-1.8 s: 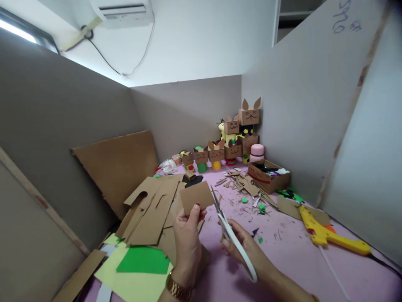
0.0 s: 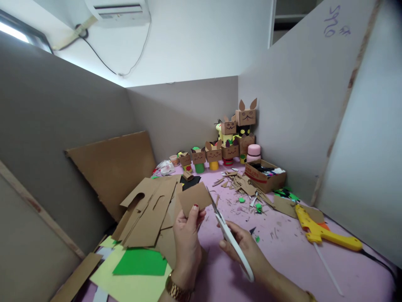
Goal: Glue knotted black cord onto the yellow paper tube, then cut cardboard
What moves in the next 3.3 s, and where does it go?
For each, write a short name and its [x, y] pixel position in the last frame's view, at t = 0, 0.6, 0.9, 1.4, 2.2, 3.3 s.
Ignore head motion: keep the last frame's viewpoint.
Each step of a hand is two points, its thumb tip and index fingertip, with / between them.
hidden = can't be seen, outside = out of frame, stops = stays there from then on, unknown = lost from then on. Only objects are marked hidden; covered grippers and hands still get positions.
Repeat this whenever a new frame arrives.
white-handled scissors: [224, 226] [227, 223] [238, 212] [249, 200] [244, 207] [226, 226]
small brown cardboard square: [195, 199] [201, 200] [210, 207] [231, 223] [226, 224] [193, 201]
left hand: [198, 206]/[196, 206] [204, 208]/[202, 206] [214, 213]/[210, 210] [228, 222]/[225, 224] [213, 223]/[223, 216] [198, 206]/[196, 208]
right hand: [216, 247]/[215, 228] [220, 238]/[218, 222] [227, 223]/[230, 208] [238, 212]/[242, 201] [235, 221]/[234, 206] [223, 243]/[217, 229]

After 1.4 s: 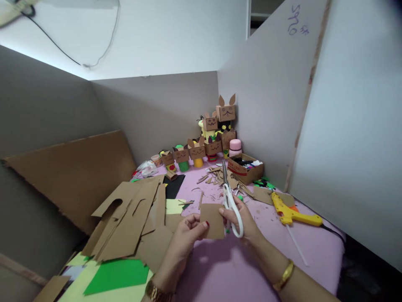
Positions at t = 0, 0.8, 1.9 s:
white-handled scissors: [229, 196] [224, 203] [207, 225]
small brown cardboard square: [212, 221] [207, 223] [172, 204]
left hand: [209, 221]/[206, 223] [195, 224]/[203, 215] [177, 209]/[176, 210]
right hand: [218, 210]/[223, 198] [215, 219]/[215, 203] [204, 243]/[199, 229]

